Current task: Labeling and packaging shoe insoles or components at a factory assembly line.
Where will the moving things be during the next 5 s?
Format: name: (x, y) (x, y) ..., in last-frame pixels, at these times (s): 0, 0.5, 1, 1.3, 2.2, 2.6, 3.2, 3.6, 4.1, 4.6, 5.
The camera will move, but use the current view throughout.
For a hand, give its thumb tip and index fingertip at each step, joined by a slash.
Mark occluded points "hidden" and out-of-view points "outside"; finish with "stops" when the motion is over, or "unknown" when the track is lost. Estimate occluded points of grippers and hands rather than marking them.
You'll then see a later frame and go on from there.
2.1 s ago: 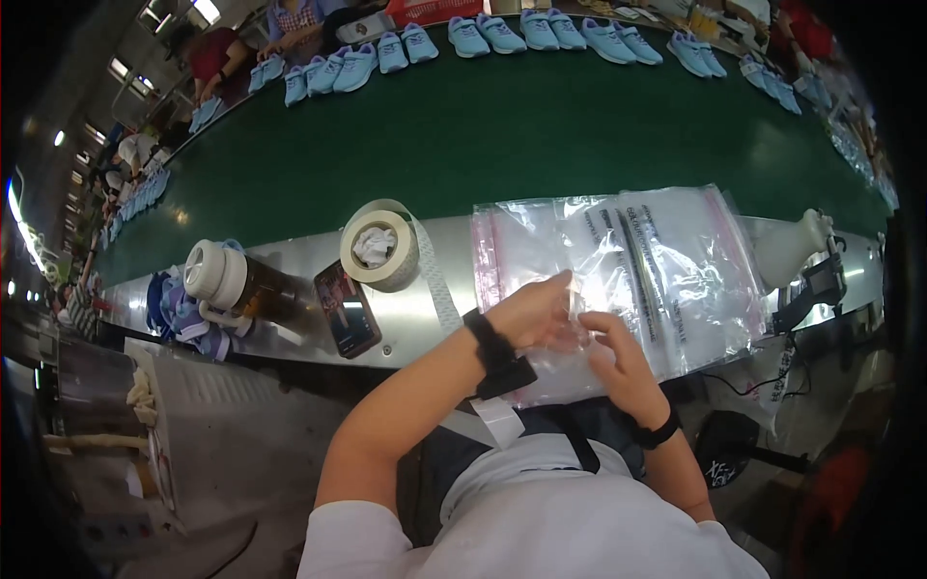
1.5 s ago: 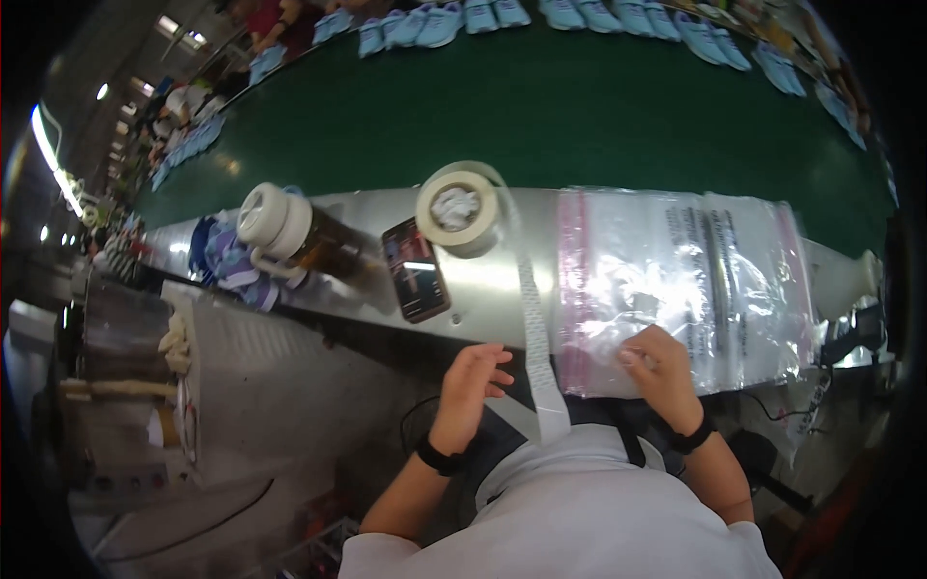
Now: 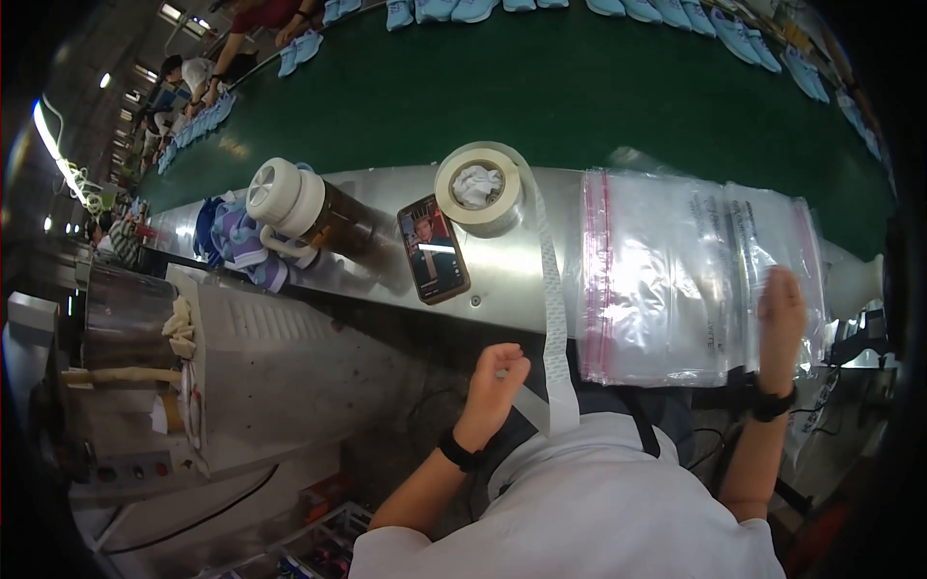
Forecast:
clear zip bag with pink seal: (724, 268) (767, 284) stops
clear zip bag with pink seal: (659, 282) (659, 282) (659, 282) (659, 282) (659, 282) (659, 282) (659, 282) (659, 282) (659, 282) (672, 276) (683, 277)
small white label: hidden hidden hidden hidden hidden (553, 348) (609, 403) (616, 401) (616, 401) (609, 386) (606, 317)
left hand: (519, 361)/(519, 349) (564, 377)/(571, 379) (577, 364)/(582, 366) (534, 247)/(551, 242) (576, 380)/(577, 372) (542, 337)/(540, 337) (608, 386)/(607, 341) (615, 384)/(612, 340) (613, 382)/(610, 341) (603, 369)/(598, 327) (597, 298)/(605, 295)
right hand: (777, 274)/(765, 275) (829, 355)/(837, 353) (611, 352)/(607, 359) (616, 379)/(622, 385) (588, 383)/(585, 379) (593, 386)/(596, 381) (634, 305)/(646, 301) (629, 304)/(648, 298) (633, 304)/(649, 297) (636, 307)/(650, 293) (641, 311)/(653, 298)

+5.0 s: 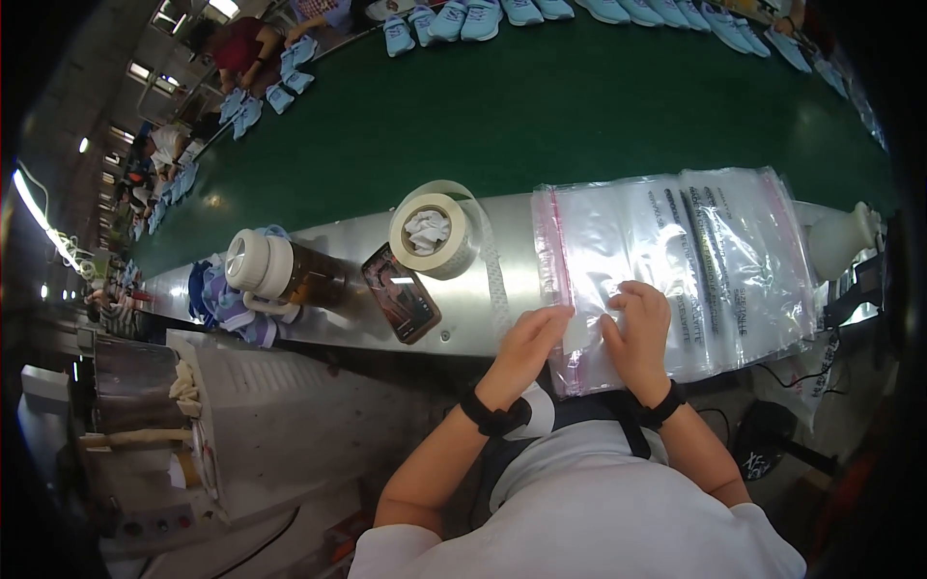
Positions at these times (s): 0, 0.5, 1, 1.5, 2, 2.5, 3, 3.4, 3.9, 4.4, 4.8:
clear zip bag with pink seal: (637, 284) (633, 281) (639, 275) (636, 285) (636, 279) (645, 281) (652, 271) (634, 282) (735, 254) (746, 262) (746, 262)
small white label: (574, 333) (592, 327) (638, 318) (598, 308) (559, 299) (588, 298) (619, 296) (641, 294) hidden hidden hidden
left hand: (559, 317)/(570, 311) (576, 305)/(575, 306) (621, 301)/(637, 293) (573, 296)/(605, 295) (559, 285)/(614, 292) (554, 288)/(566, 263) (647, 267)/(639, 271) (585, 268)/(611, 298) (481, 387)/(488, 377) (581, 398)/(578, 389) (469, 252)/(477, 243)
right hand: (610, 320)/(619, 305) (614, 323)/(622, 310) (632, 306)/(632, 292) (635, 302)/(629, 309) (634, 303)/(628, 305) (637, 304)/(635, 305) (675, 308)/(670, 293) (633, 369)/(634, 329) (812, 324)/(806, 326) (575, 369)/(571, 367) (600, 402)/(607, 412)

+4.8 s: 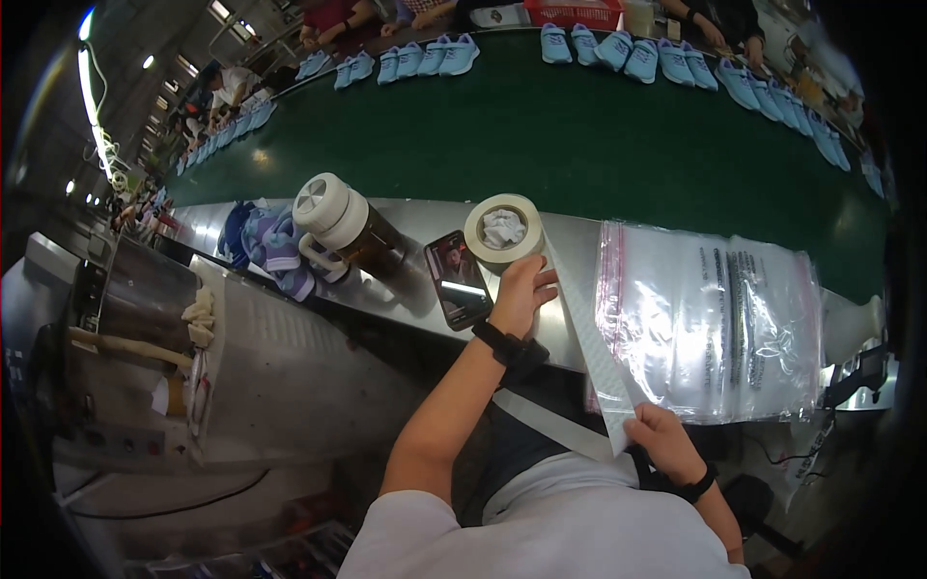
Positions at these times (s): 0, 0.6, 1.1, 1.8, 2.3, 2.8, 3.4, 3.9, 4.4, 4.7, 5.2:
small white label: hidden hidden hidden (560, 424) (602, 414) (612, 353) (638, 349) (620, 337) (613, 351) (607, 352) (597, 356)
left hand: (539, 259)/(545, 254) (499, 314)/(509, 308) (573, 426)/(567, 386) (556, 402)/(555, 401) (595, 394)/(602, 374) (621, 356)/(622, 333) (630, 332)/(644, 325) (613, 316)/(646, 330) (608, 331)/(628, 335) (603, 336)/(630, 345) (590, 329)/(608, 326)
right hand: (624, 425)/(627, 436) (610, 469)/(626, 470) (592, 433)/(591, 435) (578, 427)/(579, 423) (624, 417)/(624, 417) (640, 405)/(640, 406) (649, 361)/(663, 344) (664, 340)/(660, 339) (649, 354)/(658, 353) (633, 362)/(648, 356) (672, 357)/(671, 360)

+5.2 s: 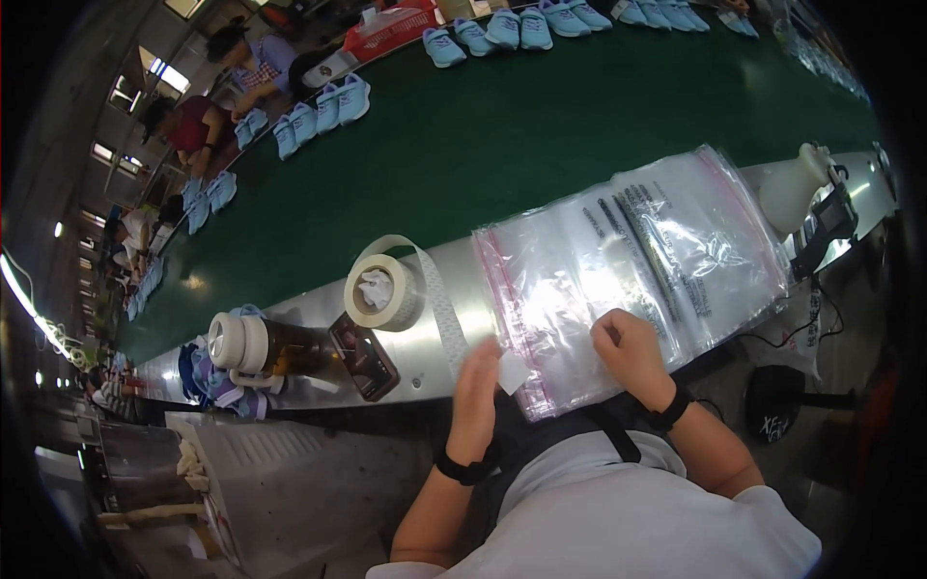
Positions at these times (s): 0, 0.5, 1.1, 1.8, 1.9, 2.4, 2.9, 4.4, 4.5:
clear zip bag with pink seal: (582, 292) (602, 290) (594, 295) (694, 255) (693, 257) (700, 249) stops
clear zip bag with pink seal: hidden hidden hidden (558, 314) (558, 314) (558, 314) (558, 314) (585, 296) (583, 296)
small white label: (511, 372) (577, 301) (575, 313) hidden hidden hidden hidden hidden hidden
small white label: hidden hidden hidden hidden hidden hidden (499, 410) (541, 352) (526, 350)
left hand: (490, 353)/(513, 338) (564, 289)/(578, 295) (531, 286)/(579, 308) (476, 430)/(481, 426) (483, 422)/(489, 421) (496, 386)/(473, 375) (496, 395)/(493, 396) (522, 331)/(549, 320) (508, 335)/(532, 326)
right hand: (597, 333)/(598, 334) (635, 318)/(630, 322) (594, 403)/(587, 331) (795, 293)/(797, 288) (790, 282)/(801, 269) (532, 401)/(531, 402) (521, 406)/(523, 403) (599, 316)/(598, 319) (612, 311)/(611, 312)

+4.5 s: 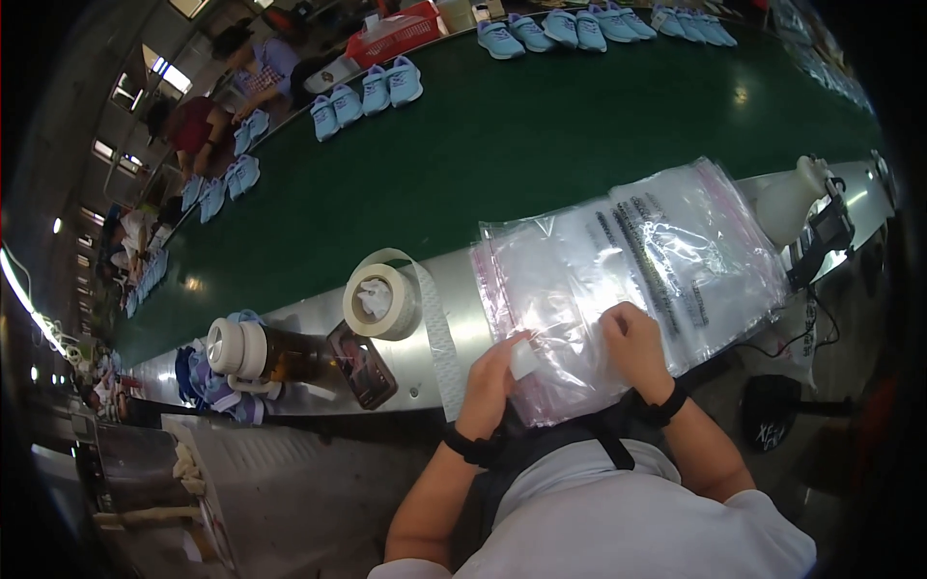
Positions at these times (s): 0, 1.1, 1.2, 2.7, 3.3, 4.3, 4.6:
clear zip bag with pink seal: (579, 307) (577, 310) (576, 311) (695, 260) stops
small white label: (523, 359) (588, 322) (588, 322) hidden hidden hidden hidden
small white label: hidden hidden hidden hidden (495, 403) (542, 367) (560, 367)
left hand: (505, 345)/(529, 336) (546, 291)/(574, 318) (527, 303)/(559, 324) (473, 396)/(459, 376) (478, 391)/(475, 395) (523, 353)/(536, 329) (539, 346)/(551, 319)
right hand: (607, 321)/(606, 322) (596, 385)/(594, 339) (591, 388)/(584, 348) (524, 415)/(529, 415) (520, 414)/(527, 407) (563, 376)/(569, 371) (570, 373)/(571, 365)

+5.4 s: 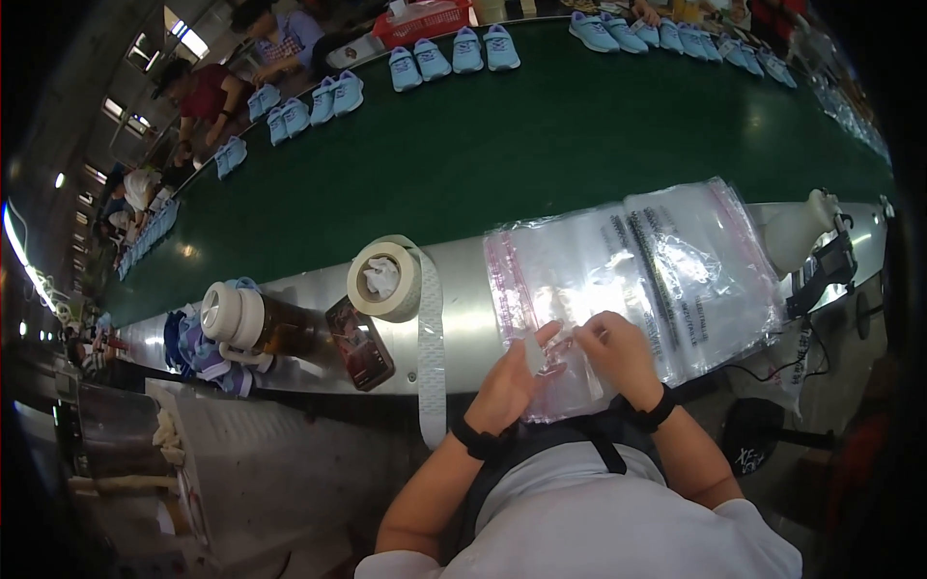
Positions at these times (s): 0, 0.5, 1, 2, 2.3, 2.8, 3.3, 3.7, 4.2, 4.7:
clear zip bag with pink seal: (585, 310) (593, 309) (593, 311) (598, 312) (705, 254) (678, 288) stops
small white label: (532, 353) (558, 358) (575, 298) hidden hidden hidden hidden hidden hidden hidden
left hand: (516, 334)/(555, 326) (535, 342)/(567, 334) (559, 296)/(590, 300) (445, 383)/(454, 369) (430, 414)/(426, 406) (493, 391)/(507, 387) (422, 323)/(421, 312) (520, 427)/(512, 416) (501, 422)/(501, 416) (497, 420)/(498, 418)
right hand: (585, 331)/(592, 332) (604, 324)/(604, 323) (597, 329)/(596, 327) (653, 312)/(645, 307) (777, 310)/(768, 308) (548, 409)/(537, 395) (576, 426)/(586, 428) (525, 429)/(526, 425) (513, 426)/(519, 424) (508, 426)/(514, 423)

